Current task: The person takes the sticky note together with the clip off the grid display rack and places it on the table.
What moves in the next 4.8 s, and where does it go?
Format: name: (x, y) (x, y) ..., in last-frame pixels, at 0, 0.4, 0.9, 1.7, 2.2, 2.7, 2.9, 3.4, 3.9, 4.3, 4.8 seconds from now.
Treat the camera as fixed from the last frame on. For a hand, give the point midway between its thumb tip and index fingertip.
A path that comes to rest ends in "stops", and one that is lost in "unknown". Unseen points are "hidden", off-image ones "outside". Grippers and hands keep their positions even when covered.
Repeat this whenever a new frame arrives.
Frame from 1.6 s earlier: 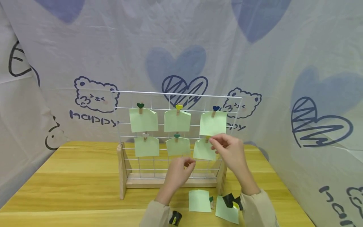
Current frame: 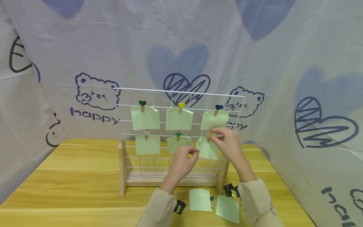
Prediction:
yellow heart wooden clip: (209, 137) (209, 137) (209, 137) (209, 137) (209, 138) (209, 137) (210, 137) (213, 135) (214, 137) (213, 142) (213, 145)
right hand: (207, 133) (207, 133) (206, 133) (206, 134) (205, 135) (205, 134) (206, 133) (208, 132) (211, 135) (210, 139) (209, 142)

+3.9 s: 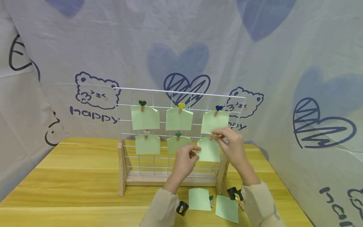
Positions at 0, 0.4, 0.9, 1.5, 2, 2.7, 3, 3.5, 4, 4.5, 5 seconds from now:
light green sticky note: (209, 151) (208, 152) (206, 153) (202, 157) (200, 160) (195, 164) (193, 166) (189, 169) (186, 171) (183, 172) (181, 173)
yellow heart wooden clip: (214, 137) (213, 141) (213, 145) (210, 152) (207, 156) (203, 163) (201, 163) (199, 166) (198, 168) (196, 171) (195, 171)
left hand: (198, 150) (197, 152) (195, 154) (192, 158) (190, 160) (186, 165) (183, 167) (181, 169) (178, 172) (175, 173) (173, 174)
right hand: (211, 134) (210, 138) (209, 141) (207, 148) (205, 151) (201, 156) (199, 157) (197, 160) (196, 162) (193, 166) (193, 167)

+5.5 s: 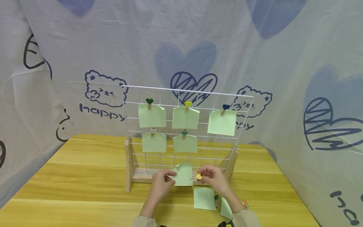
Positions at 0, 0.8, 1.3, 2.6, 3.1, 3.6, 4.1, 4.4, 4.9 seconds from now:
light green sticky note: (183, 175) (179, 182) (177, 192) (177, 198) stops
yellow heart wooden clip: (197, 177) (193, 185) (191, 191) (190, 196) stops
left hand: (175, 175) (171, 182) (169, 188) (169, 194) (168, 192) (171, 183) (173, 177) (176, 174) (179, 170)
right hand: (197, 172) (192, 179) (190, 184) (189, 189) (190, 186) (189, 179) (190, 172) (191, 169) (192, 163)

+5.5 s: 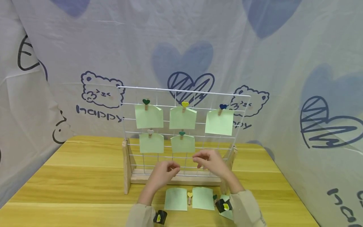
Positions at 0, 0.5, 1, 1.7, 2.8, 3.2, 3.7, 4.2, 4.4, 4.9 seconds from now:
left hand: (179, 166) (181, 159) (181, 154) (181, 147) (178, 141) (176, 142) (173, 142) (175, 143) stops
right hand: (191, 157) (192, 150) (194, 144) (194, 134) (184, 132) (182, 134) (181, 134) (179, 133) stops

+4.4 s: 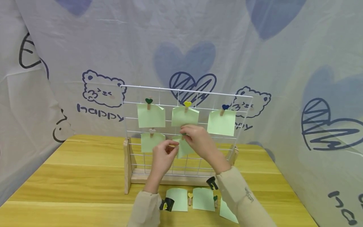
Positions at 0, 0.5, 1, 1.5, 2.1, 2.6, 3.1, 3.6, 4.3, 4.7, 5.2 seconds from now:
light green sticky note: (185, 148) (185, 148) (184, 149) (183, 148) (183, 148) (184, 148) (185, 148) (186, 149) (184, 153) (183, 154) (181, 157)
teal heart wooden clip: (183, 136) (183, 136) (183, 135) (182, 135) (183, 136) (185, 135) (188, 133) (191, 135) (188, 142) (188, 145) (187, 147)
left hand: (177, 144) (177, 144) (177, 144) (177, 144) (176, 145) (176, 145) (177, 146) (177, 147) (175, 150) (174, 152) (172, 154)
right hand: (181, 133) (181, 131) (180, 132) (181, 132) (182, 132) (184, 131) (185, 130) (187, 130) (187, 136) (186, 139) (185, 142)

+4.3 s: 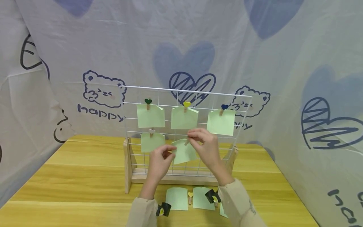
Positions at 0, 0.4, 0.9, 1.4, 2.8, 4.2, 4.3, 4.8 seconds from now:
light green sticky note: (184, 152) (183, 154) (181, 156) (179, 159) (172, 166) (165, 173) (164, 174) (159, 179)
teal heart wooden clip: (188, 141) (187, 144) (187, 146) (185, 150) (181, 162) (175, 172) (174, 173) (171, 176)
left hand: (175, 150) (173, 151) (172, 154) (170, 156) (163, 163) (157, 171) (156, 171) (152, 176)
right hand: (186, 135) (186, 139) (185, 142) (184, 145) (180, 157) (174, 168) (173, 168) (170, 171)

